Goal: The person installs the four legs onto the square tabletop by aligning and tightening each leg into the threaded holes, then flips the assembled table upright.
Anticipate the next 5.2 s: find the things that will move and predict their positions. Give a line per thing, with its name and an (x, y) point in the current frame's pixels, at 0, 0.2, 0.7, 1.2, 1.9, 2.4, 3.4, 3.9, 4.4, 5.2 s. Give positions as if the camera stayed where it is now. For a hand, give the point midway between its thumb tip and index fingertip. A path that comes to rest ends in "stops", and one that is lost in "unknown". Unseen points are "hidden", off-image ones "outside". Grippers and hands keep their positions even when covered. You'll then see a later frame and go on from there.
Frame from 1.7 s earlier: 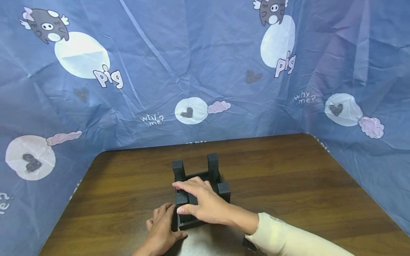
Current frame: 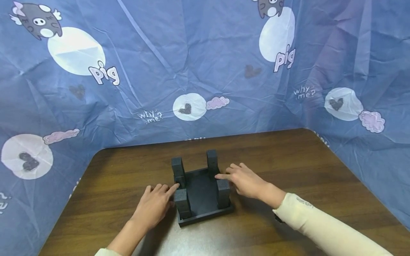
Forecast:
small black square table with four legs: (201, 191) (201, 191) (201, 191) (202, 192) (205, 189) (208, 186) (209, 180) (211, 174) (209, 175) (213, 174)
left hand: (175, 190) (174, 195) (172, 196) (175, 196) (179, 188) (177, 187) (179, 184) (182, 185) (179, 180) (180, 180)
right hand: (224, 177) (230, 185) (230, 184) (227, 179) (223, 179) (235, 176) (246, 174) (240, 178) (241, 177) (239, 170)

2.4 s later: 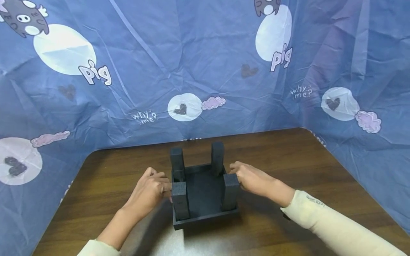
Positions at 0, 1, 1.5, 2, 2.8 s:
small black square table with four legs: (203, 190) (204, 185) (207, 178) (204, 179) (208, 179)
left hand: (172, 191) (174, 187) (177, 188) (174, 183) (175, 183)
right hand: (232, 178) (243, 176) (236, 181) (238, 179) (235, 172)

